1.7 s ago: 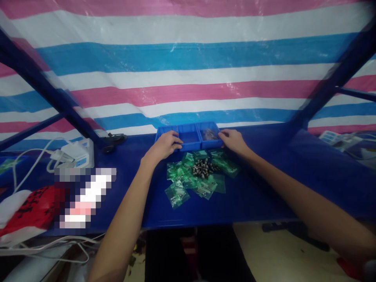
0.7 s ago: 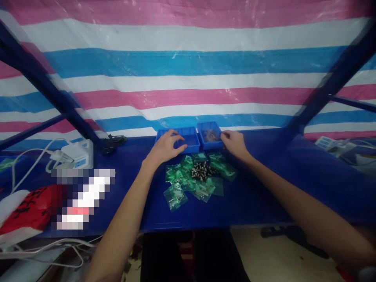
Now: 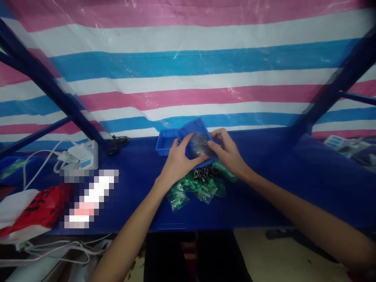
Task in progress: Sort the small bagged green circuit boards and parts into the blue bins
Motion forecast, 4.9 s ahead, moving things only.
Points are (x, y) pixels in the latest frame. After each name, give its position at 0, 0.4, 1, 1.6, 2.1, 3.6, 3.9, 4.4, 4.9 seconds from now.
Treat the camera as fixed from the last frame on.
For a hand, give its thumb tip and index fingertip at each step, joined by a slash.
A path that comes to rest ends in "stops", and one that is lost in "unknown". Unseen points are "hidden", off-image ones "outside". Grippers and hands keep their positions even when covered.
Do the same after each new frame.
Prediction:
blue plastic bin: (198, 141) (195, 142) (200, 139) (202, 135) (195, 140) (197, 139) (197, 139) (207, 127) (214, 136)
bunch of clear parts bags: (200, 145) (199, 152) (198, 147) (203, 147) (201, 164) (197, 172) (199, 174) (197, 168) (194, 170)
left hand: (207, 157)/(193, 132) (203, 160)/(203, 143) (192, 147)/(192, 144) (198, 156)/(196, 138) (199, 160)/(201, 154) (195, 154)/(197, 152) (198, 157)/(205, 151) (197, 150)/(198, 143) (189, 151)/(189, 144)
right hand: (210, 142)/(211, 138) (205, 149)/(206, 139) (212, 139)/(214, 133) (212, 139)/(215, 129) (207, 149)/(209, 136) (207, 155)/(210, 136) (210, 152)/(214, 133) (221, 135)/(225, 121) (222, 135)/(222, 134)

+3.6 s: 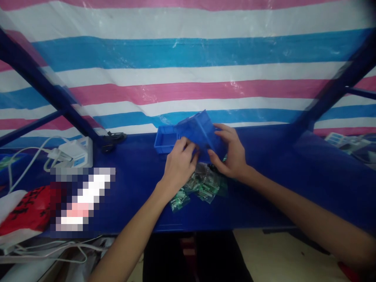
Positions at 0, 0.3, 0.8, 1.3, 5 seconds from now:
blue plastic bin: (200, 136) (200, 136) (210, 123) (215, 132) (212, 133)
left hand: (197, 152)/(199, 150) (199, 155)/(208, 149) (199, 148)/(201, 140) (190, 149)/(190, 141) (195, 200)/(198, 198)
right hand: (210, 153)/(214, 132) (213, 150)/(218, 129) (225, 131)/(230, 117) (224, 132)/(224, 131) (226, 129)/(222, 126)

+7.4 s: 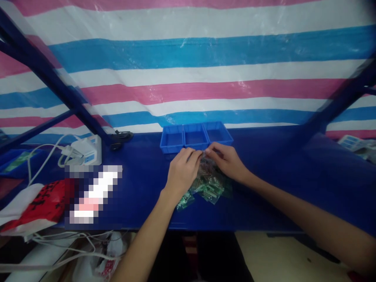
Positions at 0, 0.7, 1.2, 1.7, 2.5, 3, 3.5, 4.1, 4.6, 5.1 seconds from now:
small clear parts bag: (203, 156) (203, 154) (203, 148) (212, 137) stops
small green parts bag: hidden hidden hidden hidden hidden hidden (223, 159) (213, 148) (203, 152) (201, 152)
left hand: (201, 158)/(203, 153) (200, 159)/(202, 152) (198, 158)/(202, 150) (196, 156)/(200, 150) (193, 156)/(196, 152) (191, 156)/(195, 152) (191, 156)/(194, 152) (202, 162)/(207, 151) (197, 157)/(200, 149) (196, 156)/(197, 151)
right hand: (207, 151)/(208, 156) (206, 152)/(206, 153) (207, 151)/(206, 142) (218, 139)/(219, 138) (221, 140)/(217, 137) (221, 158)/(222, 156) (225, 157)/(223, 157) (221, 141)/(216, 141) (208, 151)/(204, 151) (204, 154)/(205, 155)

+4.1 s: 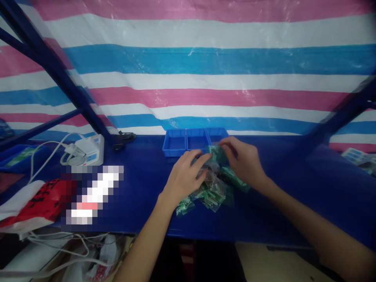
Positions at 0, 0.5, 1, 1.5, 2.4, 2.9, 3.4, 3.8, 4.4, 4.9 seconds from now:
small green parts bag: (216, 154) (205, 157) (204, 157) (209, 151) (202, 154) (190, 142) hidden hidden hidden hidden
left hand: (205, 167)/(210, 156) (200, 162)/(203, 154) (199, 160)/(200, 156) (199, 163)/(210, 152) (204, 164)/(207, 152) (185, 146)/(190, 135) (174, 142)/(174, 138) (189, 147)/(187, 145) (190, 150)/(192, 150) (195, 144)/(194, 143)
right hand: (225, 147)/(219, 147) (211, 156)/(206, 156) (207, 159)/(208, 160) (211, 154)/(213, 156) (209, 159)/(211, 164) (209, 158)/(205, 152) (215, 152)/(212, 143) (222, 148)/(215, 144) (220, 152)/(210, 149) (214, 163)/(208, 164)

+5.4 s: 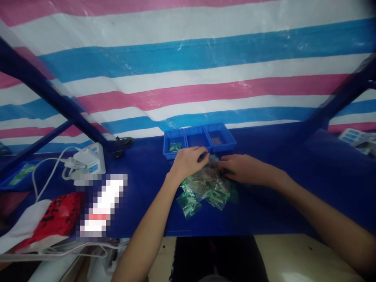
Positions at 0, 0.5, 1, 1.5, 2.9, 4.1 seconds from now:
small clear parts bag: hidden (213, 163) (213, 162) (212, 161) (206, 164) (206, 164)
left hand: (208, 155)/(208, 155) (202, 152)/(202, 153) (206, 158)/(205, 156) (211, 159)/(207, 158) (205, 163)/(205, 159) (204, 163)/(206, 158)
right hand: (226, 172)/(223, 173) (224, 170)/(225, 172) (214, 158)/(214, 154) (213, 155)/(211, 154) (209, 161)/(207, 164) (208, 162)/(208, 164)

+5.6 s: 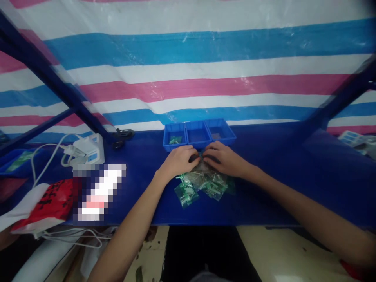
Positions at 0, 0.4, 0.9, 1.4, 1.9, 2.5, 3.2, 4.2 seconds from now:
small clear parts bag: (201, 160) (200, 160) (201, 157) (203, 153) (205, 151) (203, 151) (212, 136) (216, 136)
left hand: (198, 159)/(197, 158) (199, 155)/(198, 156) (202, 150)/(194, 160) (197, 151)/(204, 148) (200, 147)/(198, 149) (203, 156)/(202, 147) (200, 151)/(203, 143) (198, 157)/(199, 151)
right hand: (204, 160)/(202, 159) (202, 165)/(202, 160) (204, 156)/(204, 154) (208, 148)/(210, 145) (208, 145)/(203, 149) (207, 148)/(207, 153) (219, 135)/(216, 135) (206, 157)/(205, 156)

